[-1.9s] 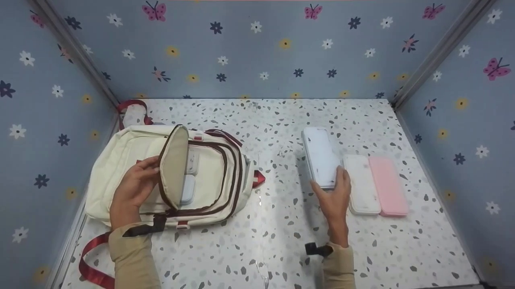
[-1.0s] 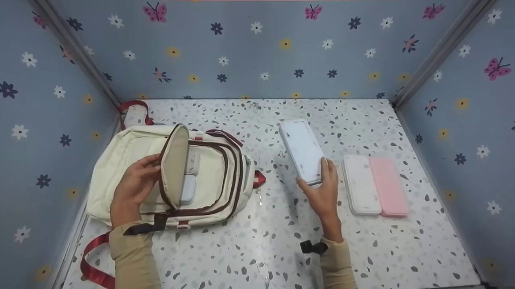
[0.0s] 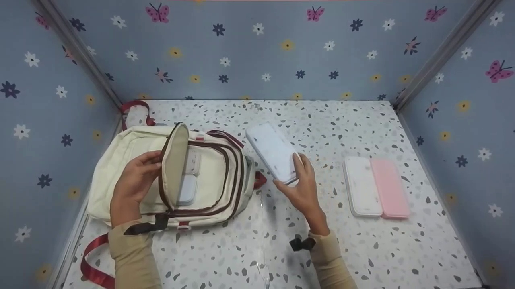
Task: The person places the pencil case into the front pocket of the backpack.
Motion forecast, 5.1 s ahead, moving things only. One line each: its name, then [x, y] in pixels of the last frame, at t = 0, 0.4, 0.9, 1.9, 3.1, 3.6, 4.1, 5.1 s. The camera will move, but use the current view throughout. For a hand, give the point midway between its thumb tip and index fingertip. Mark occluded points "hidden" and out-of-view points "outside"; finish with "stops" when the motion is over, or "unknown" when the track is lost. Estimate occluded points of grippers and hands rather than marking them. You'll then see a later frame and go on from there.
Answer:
light blue pencil case: [273, 153] [255, 157] [238, 162] [214, 168] [214, 162] [212, 161] [207, 160] [200, 160]
right hand: [279, 163] [263, 166] [248, 170] [225, 173] [231, 162] [228, 161] [223, 159] [213, 158]

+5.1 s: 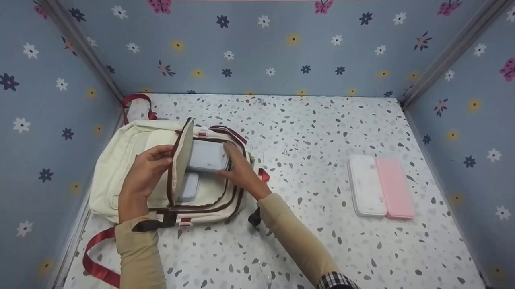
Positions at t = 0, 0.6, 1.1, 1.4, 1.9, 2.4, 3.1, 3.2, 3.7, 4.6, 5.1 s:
right hand: [216, 154] [209, 155] [204, 154] [204, 154] [207, 160] [212, 160] [204, 154] [203, 154] [203, 155] [218, 159] [244, 162]

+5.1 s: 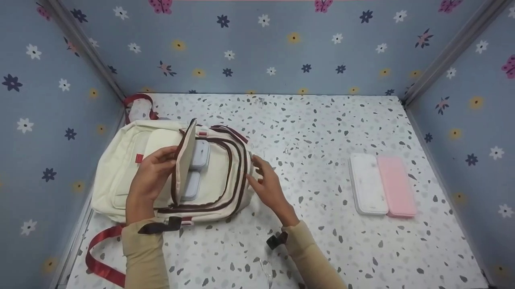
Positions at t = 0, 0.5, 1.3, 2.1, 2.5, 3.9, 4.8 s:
right hand: [244, 161] [267, 166] [317, 176] [361, 185] [368, 188] [360, 193] [360, 189]

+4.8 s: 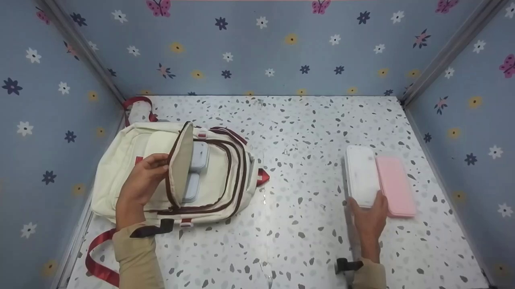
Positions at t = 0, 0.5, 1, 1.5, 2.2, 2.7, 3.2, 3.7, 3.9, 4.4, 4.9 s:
white pencil case: [363, 176] [360, 171] [353, 167] [341, 163] [328, 160] [315, 161] [305, 163] [291, 165] [286, 166] [278, 168] [268, 172]
right hand: [359, 190] [357, 186] [350, 183] [340, 178] [331, 176] [321, 177] [314, 178] [302, 179] [297, 179] [291, 181] [282, 184]

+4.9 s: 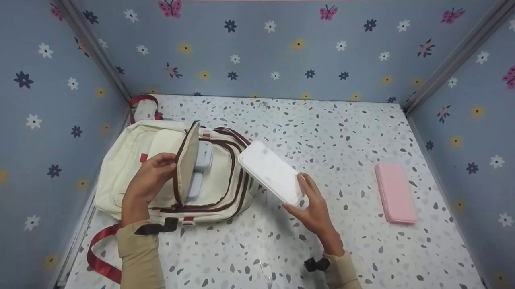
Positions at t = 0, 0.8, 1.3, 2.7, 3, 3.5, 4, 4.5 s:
white pencil case: [272, 173] [258, 181] [248, 184] [224, 193] [221, 192] [215, 189] [208, 186] [203, 185]
right hand: [285, 186] [272, 190] [263, 192] [240, 197] [236, 196] [230, 189] [219, 185] [209, 183]

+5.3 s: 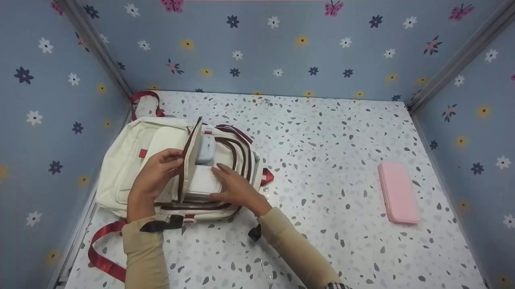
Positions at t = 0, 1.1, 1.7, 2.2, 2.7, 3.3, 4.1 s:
right hand: [206, 177] [219, 183] [211, 181] [205, 182] [205, 182] [218, 175] [286, 167]

